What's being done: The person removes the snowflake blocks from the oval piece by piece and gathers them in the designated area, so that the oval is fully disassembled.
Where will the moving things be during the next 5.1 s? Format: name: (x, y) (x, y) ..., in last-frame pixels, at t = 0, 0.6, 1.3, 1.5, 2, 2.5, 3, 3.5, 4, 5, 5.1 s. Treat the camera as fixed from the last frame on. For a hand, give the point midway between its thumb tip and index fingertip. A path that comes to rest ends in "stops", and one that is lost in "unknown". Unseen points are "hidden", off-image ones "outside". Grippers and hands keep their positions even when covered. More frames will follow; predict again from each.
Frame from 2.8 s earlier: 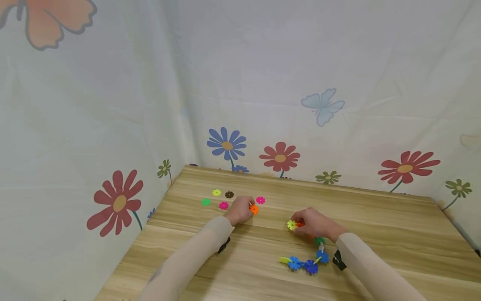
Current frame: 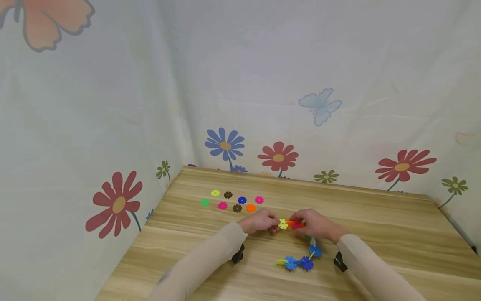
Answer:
yellow snowflake block: (283, 223) (284, 224) (281, 224) (281, 224) (281, 224) (281, 225) (276, 221) (243, 217) (220, 214) (215, 215) (215, 215)
left hand: (274, 222) (276, 224) (275, 223) (274, 224) (275, 222) (274, 222) (268, 220) (238, 214) (217, 211) (210, 207) (210, 206)

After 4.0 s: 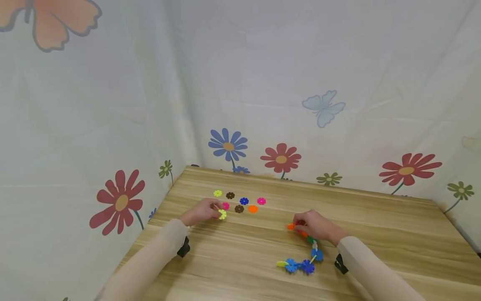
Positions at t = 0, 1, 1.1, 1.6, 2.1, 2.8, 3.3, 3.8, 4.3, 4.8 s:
orange snowflake block: (304, 235) (304, 235) (304, 235) (304, 234) (303, 233) (301, 231) (299, 231) (300, 228) stops
chain of linked snowflake blocks: (317, 254) (317, 255) (317, 255) (317, 254) (316, 253) (315, 250) (314, 250) (313, 250) (316, 244) (315, 246)
left hand: (219, 211) (212, 207) (212, 206) (226, 209) (251, 219) (279, 225) stops

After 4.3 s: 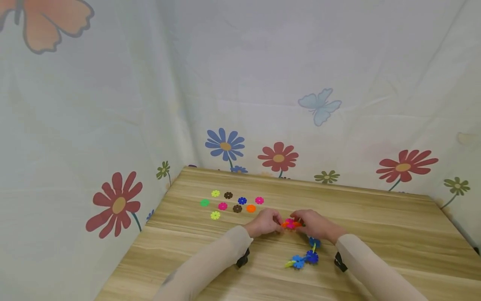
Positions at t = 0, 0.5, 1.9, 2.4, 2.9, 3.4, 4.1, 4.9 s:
orange snowflake block: (284, 224) (285, 224) (283, 222) (275, 221) (255, 221) (240, 222) (234, 221) hidden
left hand: (278, 226) (280, 224) (277, 222) (270, 220) (252, 218) (238, 218) (232, 217) (252, 214)

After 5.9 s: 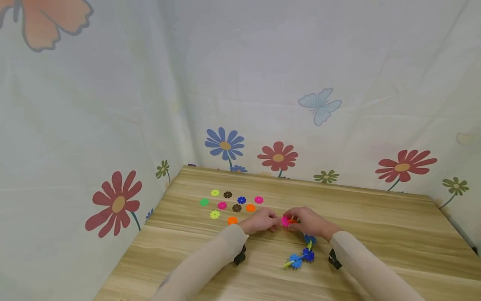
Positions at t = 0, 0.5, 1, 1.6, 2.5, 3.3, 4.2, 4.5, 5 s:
pink snowflake block: (285, 222) (285, 221) (284, 221) (282, 221) (282, 224) (278, 224) (279, 225) (277, 225) (269, 222)
left hand: (275, 221) (278, 222) (277, 221) (275, 223) (276, 224) (273, 223) (275, 220) (274, 220) (265, 217)

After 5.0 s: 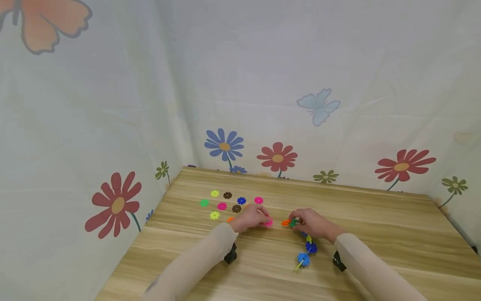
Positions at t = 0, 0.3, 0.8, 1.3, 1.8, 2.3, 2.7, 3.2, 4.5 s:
pink snowflake block: (269, 222) (262, 217) (255, 217) (250, 223) stops
left hand: (265, 217) (257, 212) (249, 214) (246, 220) (245, 220) (246, 216) (259, 218) (272, 221) (278, 222)

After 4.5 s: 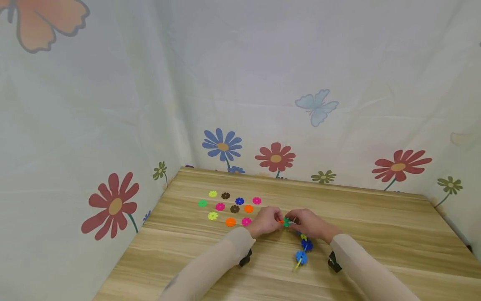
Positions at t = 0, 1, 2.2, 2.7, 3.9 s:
orange snowflake block: (281, 222) (282, 223) (271, 215) (273, 211) (276, 206)
left hand: (276, 222) (273, 223) (267, 215) (269, 211) (269, 203)

